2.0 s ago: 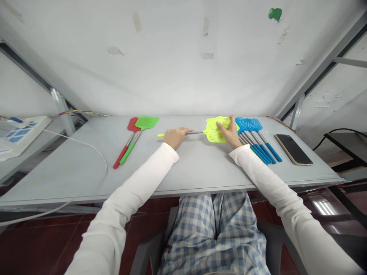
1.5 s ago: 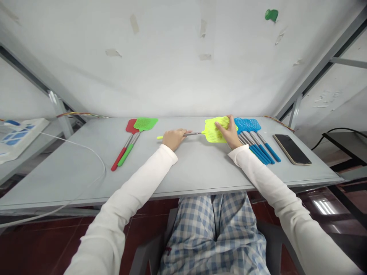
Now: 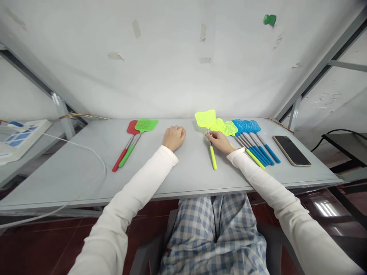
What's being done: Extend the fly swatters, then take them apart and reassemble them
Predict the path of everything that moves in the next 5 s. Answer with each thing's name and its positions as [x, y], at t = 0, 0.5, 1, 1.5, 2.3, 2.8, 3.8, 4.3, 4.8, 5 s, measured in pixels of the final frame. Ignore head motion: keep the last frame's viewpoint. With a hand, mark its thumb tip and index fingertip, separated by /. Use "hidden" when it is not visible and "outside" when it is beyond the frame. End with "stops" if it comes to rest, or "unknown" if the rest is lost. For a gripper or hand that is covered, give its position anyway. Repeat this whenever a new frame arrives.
neon yellow fly swatter: [209, 134] [212, 138] [216, 138] stops
green fly swatter: [138, 137] [142, 139] [181, 130] [195, 135] [203, 135] [203, 134] [206, 131] [210, 128] [215, 136] [217, 132]
left hand: [183, 133]/[184, 134] [148, 134]/[141, 130] [184, 131]/[183, 128] [193, 137]/[192, 135] [199, 138]/[197, 136] [197, 135]/[197, 137] [197, 132]/[193, 141] [193, 134]/[191, 134] [197, 137]/[194, 137] [197, 135]/[194, 136]
right hand: [206, 136]/[207, 139] [210, 139]/[211, 138] [213, 130]/[213, 133] [213, 126]/[213, 129] [205, 136]/[202, 136] [205, 134]/[202, 134] [212, 129]/[207, 128] [216, 126]/[213, 126] [203, 136]/[204, 136] [204, 133]/[205, 134]

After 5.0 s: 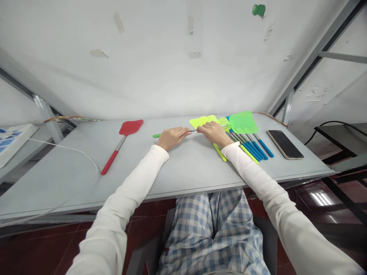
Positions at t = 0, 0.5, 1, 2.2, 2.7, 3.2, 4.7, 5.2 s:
green fly swatter: [209, 129] [205, 123] [205, 122] [212, 124] [214, 133] [196, 128] [190, 130] [197, 130]
left hand: [190, 133]/[187, 134] [171, 128]/[167, 130] [168, 131]/[165, 129] [170, 132]/[166, 133] [189, 136]/[184, 137] [176, 126]/[172, 132] [185, 133]/[180, 133] [188, 133]/[187, 132]
right hand: [198, 131]/[199, 132] [217, 121]/[214, 124] [219, 120]/[219, 122] [222, 122]/[220, 124] [201, 135]/[202, 137] [202, 131]/[201, 125] [202, 130]/[201, 119] [201, 130]/[200, 130]

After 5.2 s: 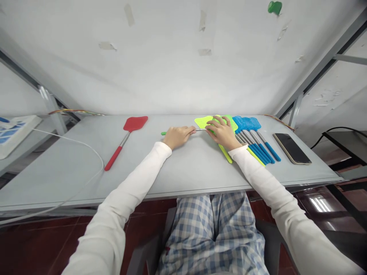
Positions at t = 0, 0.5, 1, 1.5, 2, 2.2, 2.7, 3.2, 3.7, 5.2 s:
green fly swatter: [202, 129] [203, 121] [208, 129] [208, 125] [202, 119] [206, 120] [210, 124] [219, 121] [225, 122] [209, 134]
left hand: [194, 132]/[192, 131] [178, 125]/[176, 125] [195, 134]/[194, 130] [180, 127]/[176, 129] [163, 123]/[161, 127] [162, 124]/[159, 127] [166, 125]/[162, 130] [171, 124]/[165, 128] [180, 125]/[175, 129] [193, 131]/[185, 137]
right hand: [207, 130]/[205, 129] [224, 120]/[220, 118] [205, 130]/[206, 130] [220, 122]/[218, 125] [232, 117]/[231, 119] [236, 117]/[234, 118] [220, 125]/[218, 124] [223, 121]/[223, 120] [218, 123]/[218, 124] [208, 133]/[214, 135]

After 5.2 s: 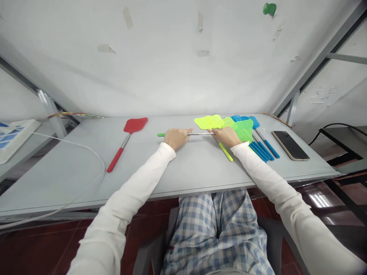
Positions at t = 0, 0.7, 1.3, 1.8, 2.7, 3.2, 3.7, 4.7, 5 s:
neon yellow fly swatter: [214, 134] [214, 134] [214, 134] [214, 134] [214, 134] [216, 133] [221, 133] [221, 136] [221, 136]
green fly swatter: [209, 134] [202, 128] [199, 130] [199, 129] [201, 130] [198, 123] [206, 130] [217, 132] [215, 130]
red fly swatter: [128, 137] [128, 137] [128, 137] [128, 137] [128, 137] [128, 137] [128, 137] [124, 138] [168, 121]
left hand: [192, 131]/[185, 137] [185, 126]/[180, 131] [185, 129]/[181, 132] [188, 129]/[183, 133] [191, 132]/[187, 138] [194, 133]/[195, 134] [204, 136]/[202, 141] [132, 136]/[127, 134] [165, 128]/[166, 123]
right hand: [207, 133]/[214, 135] [202, 130]/[204, 118] [216, 118]/[217, 118] [215, 118]/[218, 116] [221, 114]/[219, 116] [212, 136]/[213, 131] [218, 135]/[217, 131] [209, 139]/[209, 137] [210, 127]/[211, 124]

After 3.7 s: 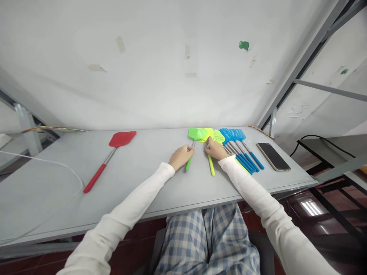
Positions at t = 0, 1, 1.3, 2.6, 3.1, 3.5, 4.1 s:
green fly swatter: [193, 145] [204, 146] [199, 146] stops
red fly swatter: [112, 153] [109, 153] [156, 135] [192, 145] [196, 139] [198, 144] [196, 141]
left hand: [194, 149]/[192, 154] [118, 150]/[114, 149] [154, 142]/[156, 137] [188, 148]/[187, 149] [180, 145]/[176, 152] [183, 147]/[181, 147] [164, 143]/[156, 147]
right hand: [207, 148]/[206, 144] [198, 152]/[198, 150] [199, 141]/[200, 138] [196, 146]/[193, 146] [214, 136]/[207, 136] [197, 145]/[199, 145] [212, 135]/[217, 141]

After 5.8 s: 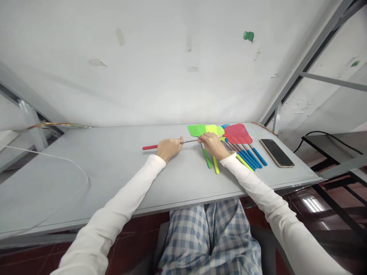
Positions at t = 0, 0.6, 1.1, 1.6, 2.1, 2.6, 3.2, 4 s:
red fly swatter: [203, 140] [188, 137] [194, 130] [191, 136] [189, 135] [196, 138] [195, 140] [207, 129]
left hand: [183, 139]/[177, 145] [167, 133]/[164, 140] [161, 134]/[155, 139] [174, 139]/[171, 139] [179, 139]/[172, 139] [186, 140]/[183, 138] [187, 142]/[187, 144] [168, 136]/[166, 139]
right hand: [199, 140]/[199, 143] [208, 134]/[214, 123] [221, 125]/[220, 124] [209, 133]/[210, 131] [204, 134]/[214, 118] [199, 141]/[196, 139] [202, 138]/[199, 138] [215, 128]/[215, 131]

